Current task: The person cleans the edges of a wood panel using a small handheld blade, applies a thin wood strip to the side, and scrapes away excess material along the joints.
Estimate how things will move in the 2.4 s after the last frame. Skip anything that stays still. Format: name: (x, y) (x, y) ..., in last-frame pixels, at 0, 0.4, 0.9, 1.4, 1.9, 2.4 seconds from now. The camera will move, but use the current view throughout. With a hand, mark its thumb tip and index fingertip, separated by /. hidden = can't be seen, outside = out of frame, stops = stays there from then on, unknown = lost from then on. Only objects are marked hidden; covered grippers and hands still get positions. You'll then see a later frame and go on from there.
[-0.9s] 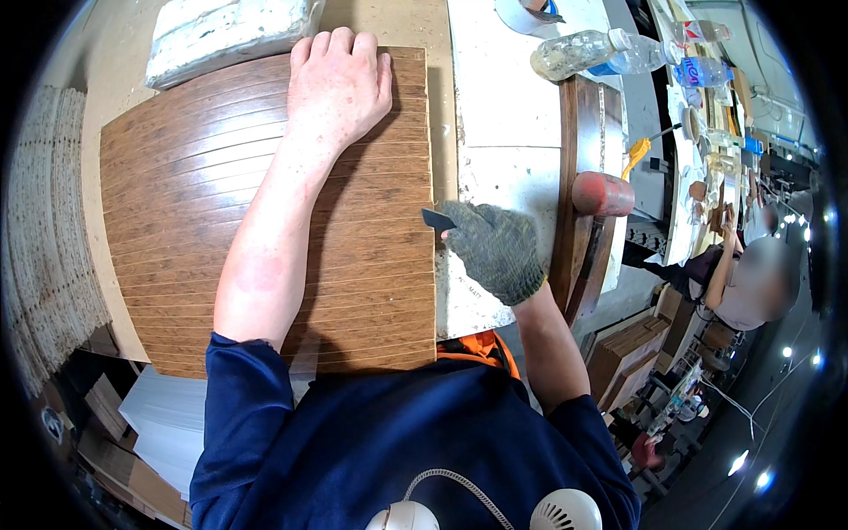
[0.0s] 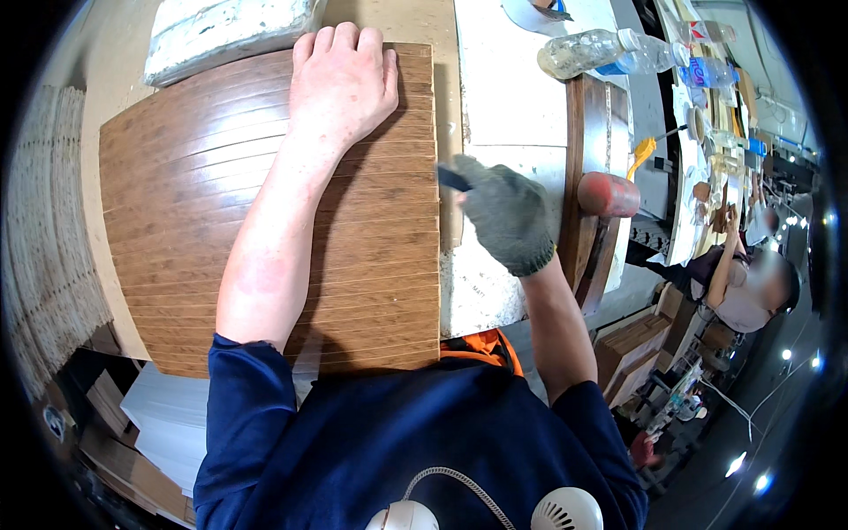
small dark metal blade: (453, 179) (485, 223) (468, 224) (451, 225) (435, 226) (437, 225)
right hand: (460, 191)/(461, 164) (455, 226)/(467, 201) (479, 177)/(477, 190) (467, 218)/(462, 198) (441, 242)/(441, 212) (442, 239)/(443, 210)

